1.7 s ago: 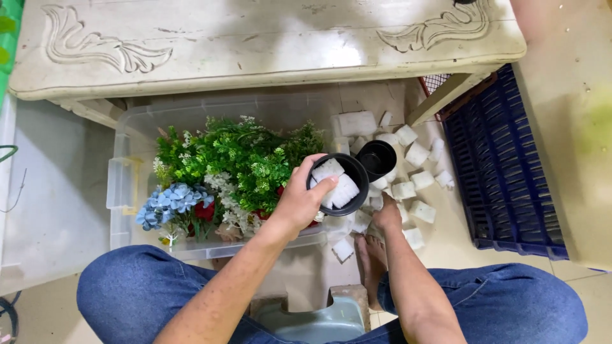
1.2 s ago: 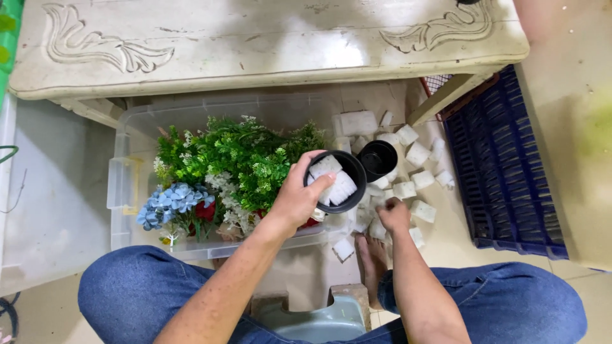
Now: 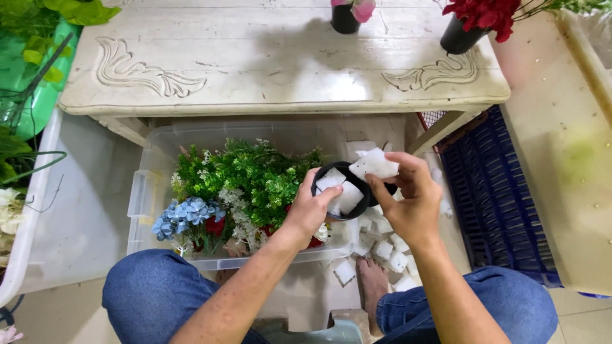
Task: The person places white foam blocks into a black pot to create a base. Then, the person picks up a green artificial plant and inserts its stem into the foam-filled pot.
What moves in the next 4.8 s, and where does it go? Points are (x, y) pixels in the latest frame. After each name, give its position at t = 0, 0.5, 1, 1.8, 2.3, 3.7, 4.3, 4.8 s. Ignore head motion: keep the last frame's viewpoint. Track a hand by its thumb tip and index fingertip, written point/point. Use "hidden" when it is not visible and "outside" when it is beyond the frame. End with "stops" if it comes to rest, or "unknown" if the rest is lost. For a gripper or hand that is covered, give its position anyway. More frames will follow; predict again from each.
black plastic pot: (341, 190) (344, 196) (343, 196) (344, 196) (340, 190) (351, 181) (344, 175) (340, 179)
white foam block: (374, 165) (356, 174) (354, 173) (353, 175) (347, 174) (361, 170) (347, 162) (342, 165)
left hand: (347, 187)/(336, 172) (345, 191)/(335, 177) (345, 193)/(335, 177) (340, 193)/(332, 176) (334, 187)/(329, 169) (337, 173)/(346, 165) (342, 185)/(328, 154) (333, 183)/(324, 155)
right hand: (370, 176)/(390, 154) (354, 179)/(358, 174) (357, 178)/(360, 173) (356, 177)/(360, 186) (353, 180)/(349, 179) (367, 194)/(367, 177) (359, 188)/(360, 173) (361, 182)/(381, 149)

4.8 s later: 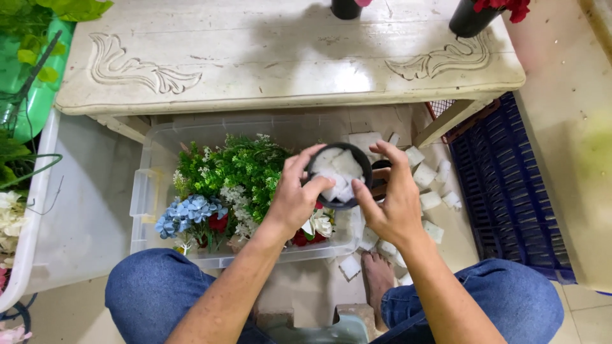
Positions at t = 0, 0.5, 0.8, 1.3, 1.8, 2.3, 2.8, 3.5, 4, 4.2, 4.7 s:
black plastic pot: (339, 176) (349, 190) (350, 193) (347, 178) (347, 184) (347, 180) (346, 182) (333, 187) (353, 177) (349, 178) (339, 192)
white foam block: (341, 161) (347, 172) (347, 174) (345, 161) (345, 167) (346, 163) (345, 164) (335, 172) (352, 158) (348, 161) (339, 173)
left hand: (332, 181)/(324, 150) (339, 190)/(336, 163) (343, 196)/(341, 169) (346, 200)/(334, 154) (334, 200)/(336, 157) (337, 188)/(335, 157) (346, 197)/(340, 158) (323, 170)/(325, 174) (353, 186)/(343, 154) (351, 189)/(345, 156) (340, 177)/(338, 167)
right hand: (361, 179)/(383, 144) (353, 173)/(346, 161) (352, 179)/(348, 170) (354, 182)/(345, 161) (346, 202)/(345, 164) (346, 193)/(347, 163) (342, 194)/(347, 166) (336, 187)/(334, 163) (360, 161)/(355, 147) (354, 167)/(350, 152) (346, 172)/(339, 165)

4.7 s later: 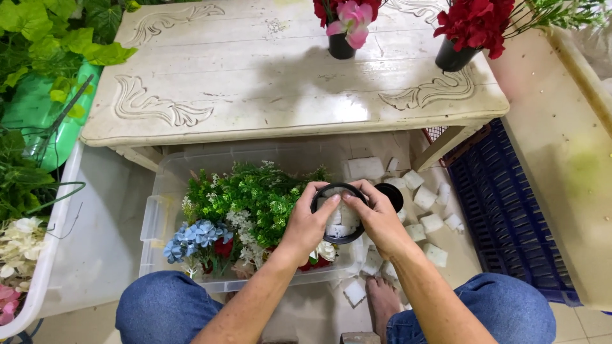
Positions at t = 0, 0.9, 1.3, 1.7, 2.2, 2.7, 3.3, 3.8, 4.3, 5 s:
black plastic pot: (339, 213) (340, 205) (341, 206) (338, 205) (342, 207) (343, 206) (345, 206) (338, 200) (335, 197) (339, 206)
white foam block: (339, 195) (340, 189) (339, 189) (338, 187) (341, 189) (342, 188) (344, 188) (337, 184) (333, 181) (338, 189)
left hand: (340, 199)/(338, 189) (339, 198)/(339, 187) (340, 231)/(339, 185) (338, 214)/(337, 182) (346, 217)/(343, 185) (347, 215)/(344, 184) (350, 215)/(344, 181) (337, 217)/(334, 180) (328, 210)/(327, 177) (331, 225)/(327, 186)
right hand: (345, 194)/(339, 188) (340, 200)/(335, 181) (337, 226)/(335, 186) (338, 215)/(334, 185) (345, 195)/(339, 179) (350, 196)/(341, 181) (349, 193)/(343, 179) (338, 214)/(337, 175) (344, 210)/(337, 178) (338, 229)/(336, 182)

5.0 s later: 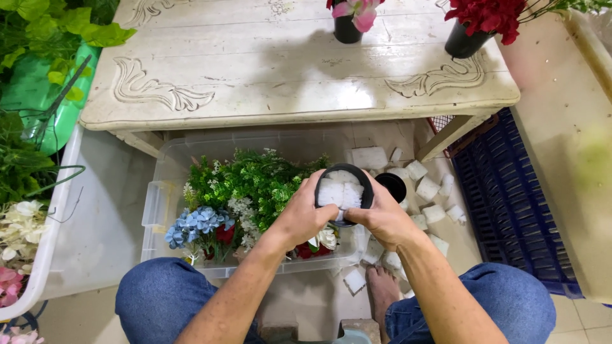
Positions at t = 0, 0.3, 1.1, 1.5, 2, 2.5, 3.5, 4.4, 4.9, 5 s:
black plastic pot: (343, 194) (341, 193) (345, 195) (339, 183) (306, 148) (237, 144) (232, 141) (233, 134) (227, 136) (225, 135)
white foam block: (342, 177) (340, 176) (343, 178) (337, 168) (305, 131) (236, 127) (228, 126) (230, 123) (223, 122) (222, 121)
small green artificial sprig: hidden hidden hidden hidden hidden hidden (269, 197) (309, 179) (301, 183) (305, 184)
left hand: (335, 213)/(331, 173) (337, 211)/(333, 172) (347, 201)/(342, 177) (344, 198)/(332, 166) (315, 172)/(303, 124) (239, 161)/(258, 148) (231, 153)/(235, 131) (234, 151)/(238, 132) (229, 149)/(234, 129) (227, 147)/(231, 129)
right hand: (341, 217)/(340, 170) (342, 213)/(341, 169) (347, 187)/(342, 171) (354, 176)/(347, 158) (341, 169)/(327, 164) (278, 250)/(273, 248) (262, 243)/(255, 222) (326, 196)/(339, 198) (308, 203)/(325, 183) (287, 200)/(292, 187)

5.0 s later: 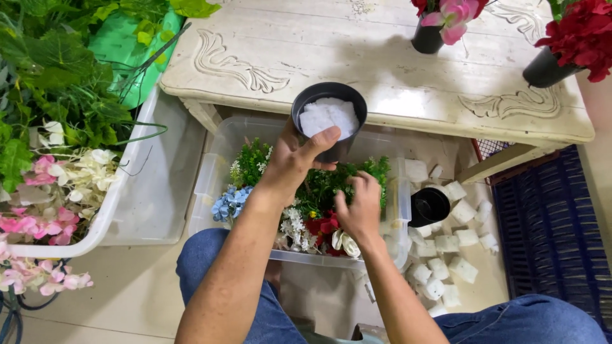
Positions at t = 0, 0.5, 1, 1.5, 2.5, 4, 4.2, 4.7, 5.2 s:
black plastic pot: (329, 118) (309, 110) (291, 97) (307, 102) (310, 106) (262, 105) (248, 109) (272, 109) (289, 108)
white foam block: (330, 104) (311, 93) (298, 77) (314, 84) (316, 88) (268, 84) (255, 88) (280, 90) (295, 91)
green artificial plant stem: hidden hidden hidden hidden hidden (319, 171) (324, 166) (364, 169) (374, 156)
leafy green artificial sprig: hidden hidden (347, 145) (329, 177) (380, 158) hidden hidden hidden hidden
left hand: (338, 130)/(327, 114) (316, 116)/(309, 103) (278, 119)/(304, 96) (296, 119)/(313, 95) (308, 126)/(314, 101) (256, 125)/(271, 101) (245, 133)/(257, 109) (268, 130)/(281, 109) (287, 128)/(298, 112)
right hand: (340, 194)/(347, 182) (323, 158)/(310, 139) (369, 153)/(370, 130) (354, 222)/(359, 221) (374, 203)/(379, 198) (316, 204)/(315, 204) (329, 194)/(330, 197) (362, 210)/(361, 196) (373, 208)/(369, 195)

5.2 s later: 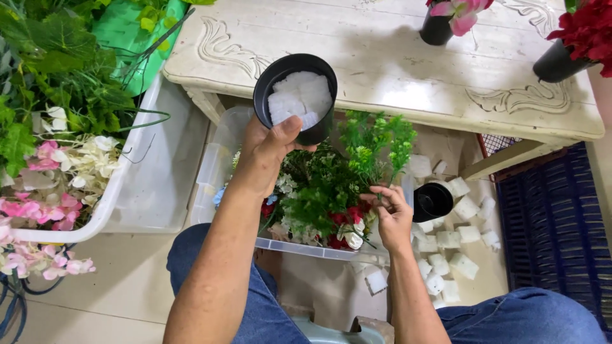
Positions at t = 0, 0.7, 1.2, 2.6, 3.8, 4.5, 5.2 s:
black plastic pot: (295, 97) (314, 104) (395, 172) (430, 202) (427, 199) (429, 206) (426, 201)
white foam block: (302, 79) (322, 87) (401, 157) (438, 187) (437, 187) (437, 196) (432, 195)
green artificial plant stem: (379, 151) (440, 111) (501, 66) (590, 66) (592, 83) (542, 72) (493, 72)
left hand: (293, 117)/(304, 102) (317, 119)/(321, 104) (394, 169)/(405, 164) (441, 250)/(434, 176) (426, 238)/(431, 168) (437, 249)/(432, 175) (443, 239)/(436, 192)
right hand: (376, 203)/(372, 190) (407, 176)/(402, 151) (501, 138)/(460, 112) (503, 135)/(516, 112) (509, 143)/(514, 113) (478, 141)/(482, 116) (448, 148)/(450, 124)

